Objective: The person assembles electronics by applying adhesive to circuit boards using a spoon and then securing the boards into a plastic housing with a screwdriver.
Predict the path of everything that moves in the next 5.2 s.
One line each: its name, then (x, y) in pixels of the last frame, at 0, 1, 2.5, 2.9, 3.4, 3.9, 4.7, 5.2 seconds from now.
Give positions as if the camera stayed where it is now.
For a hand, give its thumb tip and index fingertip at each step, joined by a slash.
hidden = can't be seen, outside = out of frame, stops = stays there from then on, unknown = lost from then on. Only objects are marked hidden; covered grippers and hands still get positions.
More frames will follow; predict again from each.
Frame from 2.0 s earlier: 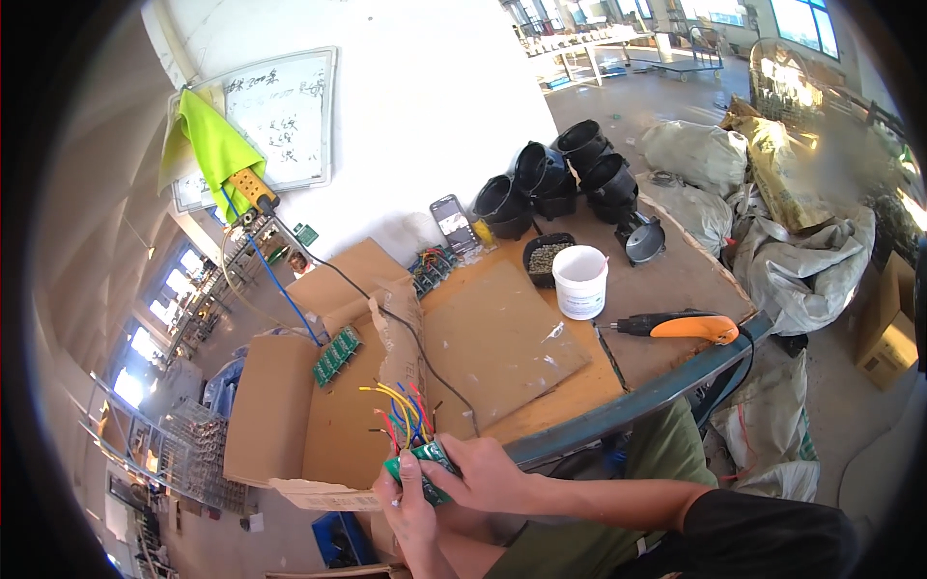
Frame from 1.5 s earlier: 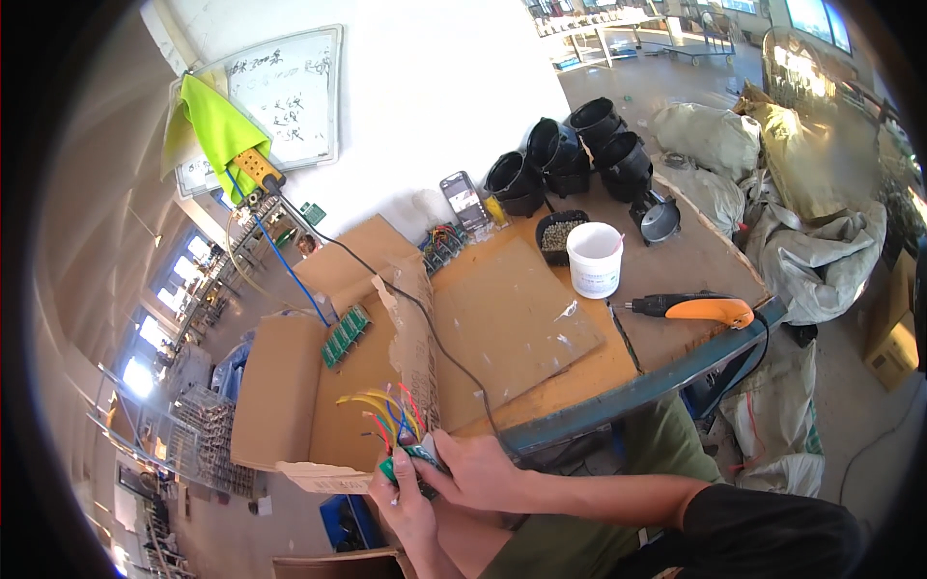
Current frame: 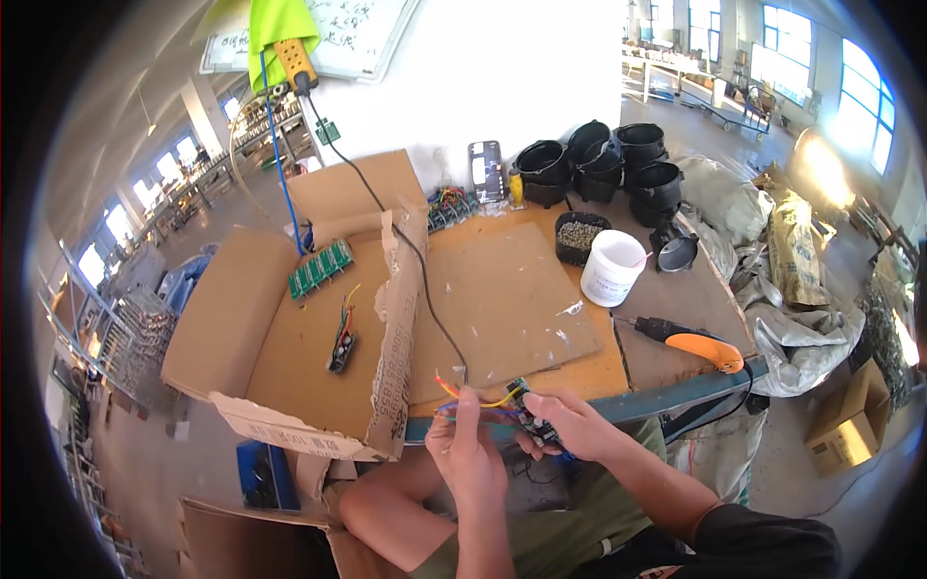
green circuit board with coloured wires: (532, 414) (531, 398) hidden (526, 313) stops
white plastic adhesive tub: (613, 268) (613, 268) (613, 268) (614, 285) (608, 305) (584, 314) (598, 324) (556, 321)
pink plastic spoon: (642, 259) (642, 259) hidden (658, 274) (646, 297) (629, 327) (643, 330) (616, 326)
left hand: (463, 399)/(478, 401) (502, 412)/(498, 417) (580, 317)/(537, 262) (633, 306)/(598, 251) (625, 327)/(587, 282) (593, 344)/(540, 299) (589, 369)/(546, 305) (510, 346)/(529, 302)
right hand: (526, 399)/(509, 421) (525, 397)/(514, 411) (635, 260)/(646, 262) (671, 286)/(670, 268) (647, 351)/(655, 340) (648, 340)/(646, 344) (667, 348)/(662, 349) (641, 336)/(635, 337)

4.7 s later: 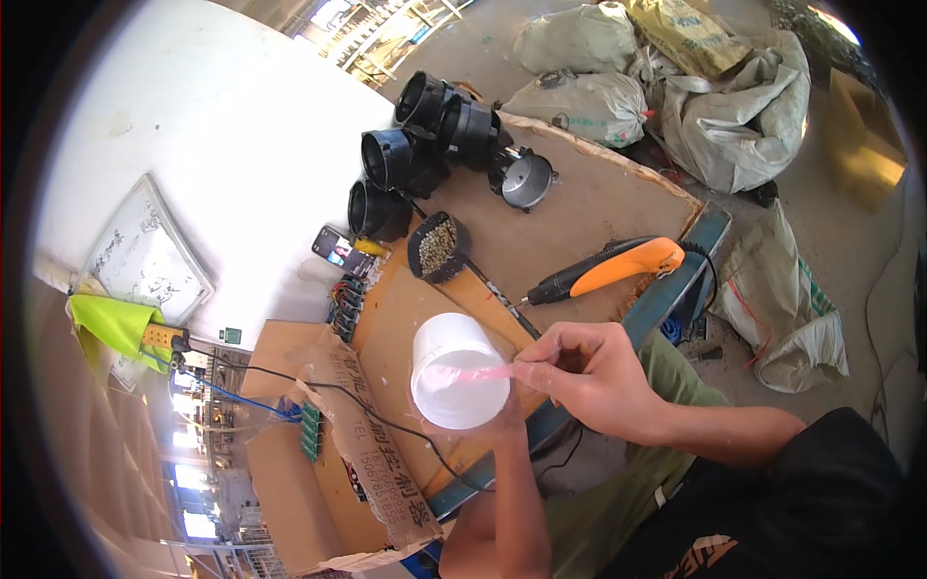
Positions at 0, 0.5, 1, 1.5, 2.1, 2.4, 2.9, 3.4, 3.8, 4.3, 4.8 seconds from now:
green circuit board with coloured wires: (434, 368) (434, 368) (434, 368) (434, 368) (434, 390) (449, 448) (459, 471) (458, 489) (469, 500) (472, 493) (464, 494)
white plastic adhesive tub: (458, 372) (449, 368) (474, 324) (480, 262) (471, 255) stops
pink plastic spoon: (475, 375) (454, 383) (499, 313) (533, 246) (510, 314) (484, 378) (496, 457) (489, 468) (475, 444) (484, 458) (485, 453)
left hand: (477, 421)/(415, 381) (428, 422)/(426, 361) (517, 316)/(443, 329) (511, 284)/(455, 282) (428, 393)/(418, 389) (467, 442)/(450, 433) (479, 465)/(446, 461) (477, 480)/(444, 481) (483, 485)/(453, 488) (491, 485)/(462, 484) (481, 482)/(454, 485)
right hand: (516, 371)/(517, 369) (487, 372)/(486, 373) (548, 292)/(537, 295) (598, 230)/(584, 234) (553, 297)/(537, 295) (522, 353)/(512, 357) (529, 419)/(529, 422) (516, 424)/(518, 425) (497, 400)/(497, 401) (501, 408)/(501, 409) (515, 417)/(514, 418)

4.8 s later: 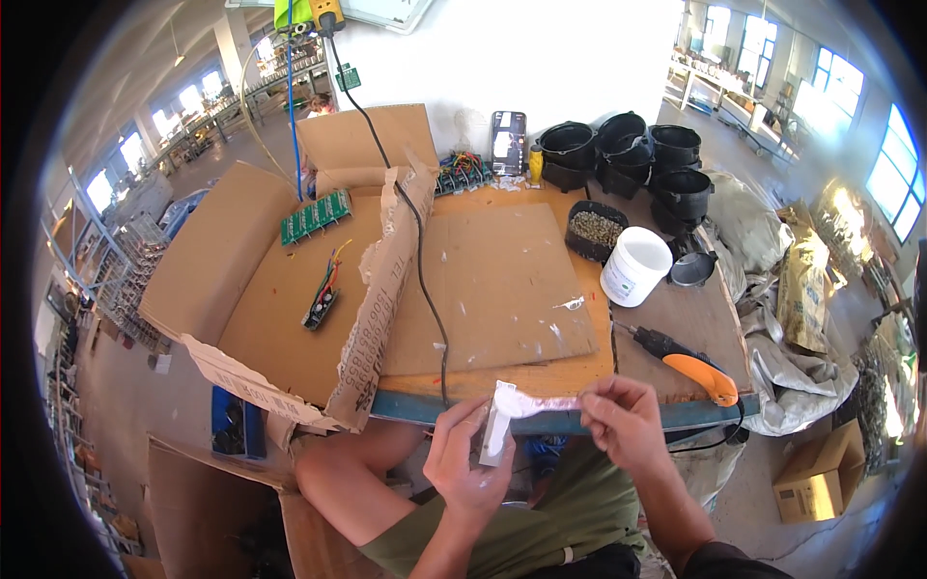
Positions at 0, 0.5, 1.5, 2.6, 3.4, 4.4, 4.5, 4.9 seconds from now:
green circuit board with coloured wires: (495, 424) (501, 423) (505, 411) (469, 386) (456, 389) (495, 415) (498, 418) (497, 423)
pink plastic spoon: (540, 404) (549, 384) (570, 376) (546, 383) (522, 409) (531, 379) (535, 363) (537, 380)
left hand: (504, 425)/(484, 407) (503, 428)/(488, 410) (508, 416)/(501, 394) (496, 416)/(455, 368) (484, 418)/(439, 368) (505, 442)/(484, 389) (505, 445)/(488, 392) (505, 452)/(491, 398)
right hand: (588, 398)/(581, 398) (605, 371)/(599, 374) (611, 364)/(606, 354) (579, 379)/(573, 373) (564, 402)/(559, 399) (569, 353)/(564, 355) (570, 338)/(566, 338) (570, 355)/(565, 354)

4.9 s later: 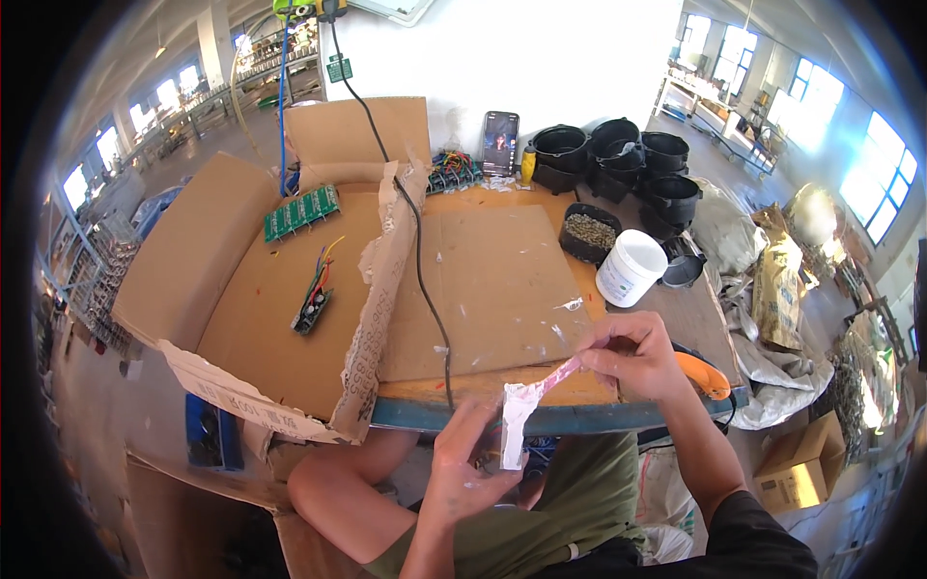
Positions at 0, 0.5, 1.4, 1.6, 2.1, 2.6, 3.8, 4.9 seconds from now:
green circuit board with coloured wires: (513, 426) (484, 415) (485, 426) (477, 432) (476, 402) (488, 386) (441, 432) (466, 423)
pink plastic spoon: (550, 381) (677, 231) (654, 260) stops
round black housing: (682, 266) (682, 266) (682, 266) (682, 266) (682, 266) (682, 266) (689, 285) (565, 336)
left hand: (520, 455)/(506, 400) (515, 445)/(483, 390) (524, 427)/(468, 408) (529, 425)/(459, 419) (519, 405)/(460, 393) (528, 396)/(469, 382) (488, 439)/(435, 417) (519, 450)/(461, 405)
right hand: (587, 354)/(582, 354) (707, 241)/(703, 236) (656, 511)/(654, 516) (630, 503)/(629, 508) (612, 500)/(613, 504) (738, 439)/(743, 436) (680, 294)/(703, 254) (585, 363)/(581, 310)

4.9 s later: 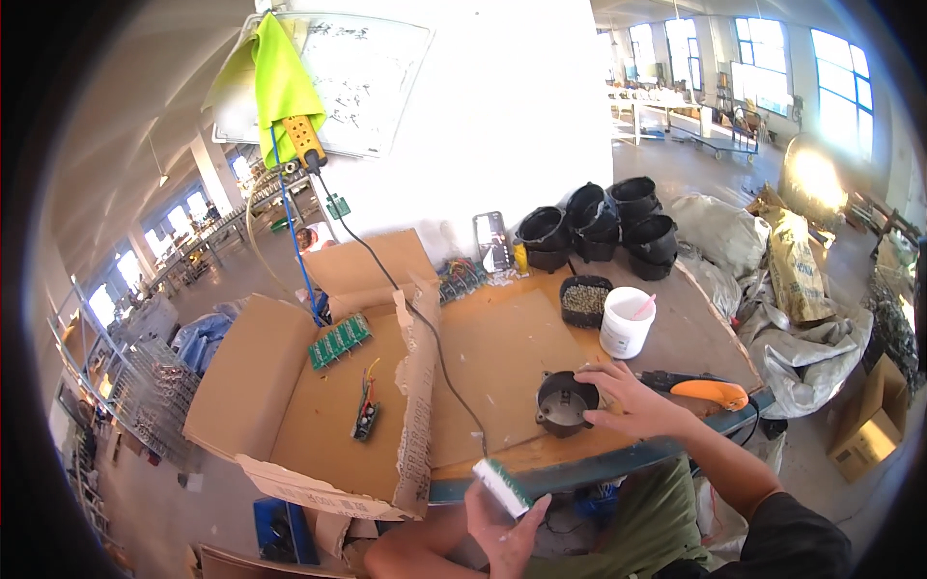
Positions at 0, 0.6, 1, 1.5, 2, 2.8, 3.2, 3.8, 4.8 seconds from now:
green circuit board with coloured wires: (503, 488) (606, 511) (651, 527) (609, 422) (594, 421) (587, 426) (594, 420) stops
round black housing: (566, 402) (585, 415) (585, 415) (576, 419) (579, 419) (591, 429) (600, 419) stops
orange and black electric screwdriver: (697, 388) (697, 388) (697, 388) (697, 388) (697, 388) (697, 388) (697, 388) (701, 390) (779, 355)
left hand: (549, 501)/(494, 474) (616, 549)/(620, 481) (627, 544)/(633, 463) (600, 461)/(538, 418) (605, 454)/(549, 424) (614, 453)/(561, 443) (550, 446)/(529, 428) (580, 303)/(583, 300) (495, 420)/(504, 425)
right hand: (594, 419)/(580, 377) (577, 498)/(552, 523) (621, 488)/(602, 504) (643, 404)/(647, 398) (622, 424)/(623, 415) (576, 407)/(577, 396) (630, 381)/(639, 338) (677, 392)/(683, 392) (776, 338)/(768, 325)

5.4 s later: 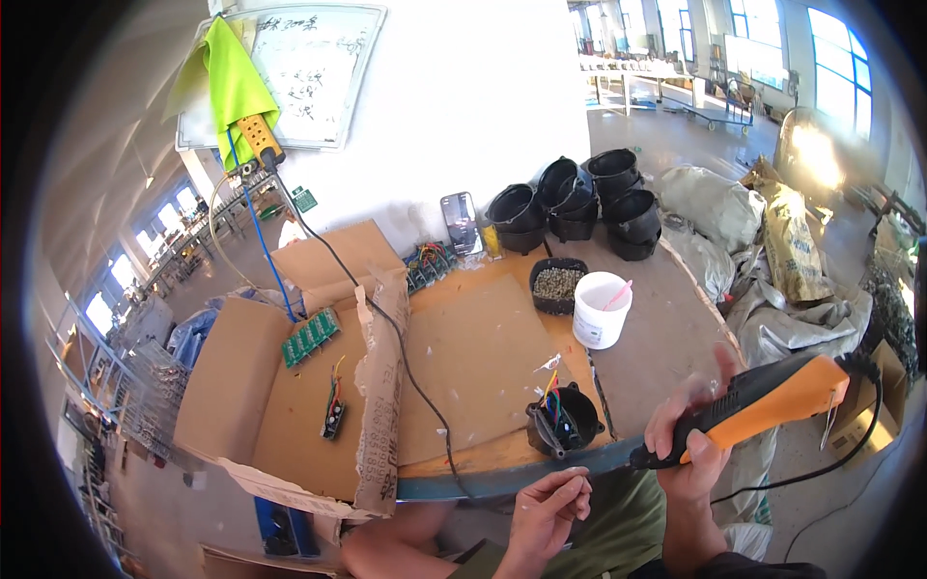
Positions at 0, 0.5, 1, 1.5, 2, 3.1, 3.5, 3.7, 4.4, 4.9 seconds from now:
round black housing: (563, 420) (563, 420) (563, 420) (563, 420) (564, 422) (568, 417) (563, 418) (560, 419) (549, 426) (543, 432)
orange and black electric screwdriver: (746, 410) (712, 428) (712, 465) (720, 419) (733, 401) (673, 392) (659, 398) (653, 394) (630, 412) (603, 412)
left hand: (569, 476)/(583, 473) (552, 478)/(566, 470) (546, 472)/(563, 468) (539, 472)/(552, 446) (554, 470)/(521, 412) (545, 462)/(563, 396) (540, 464)/(562, 400) (539, 464)/(563, 404) (536, 467)/(553, 410) (535, 467)/(546, 410)
right hand: (696, 434)/(714, 349) (668, 439)/(693, 382) (688, 489)/(720, 428) (727, 427)/(741, 368) (745, 397)/(751, 356) (607, 422)/(632, 377) (582, 430)/(603, 385) (576, 424)/(589, 383) (567, 433)/(578, 403) (549, 424)/(555, 408)

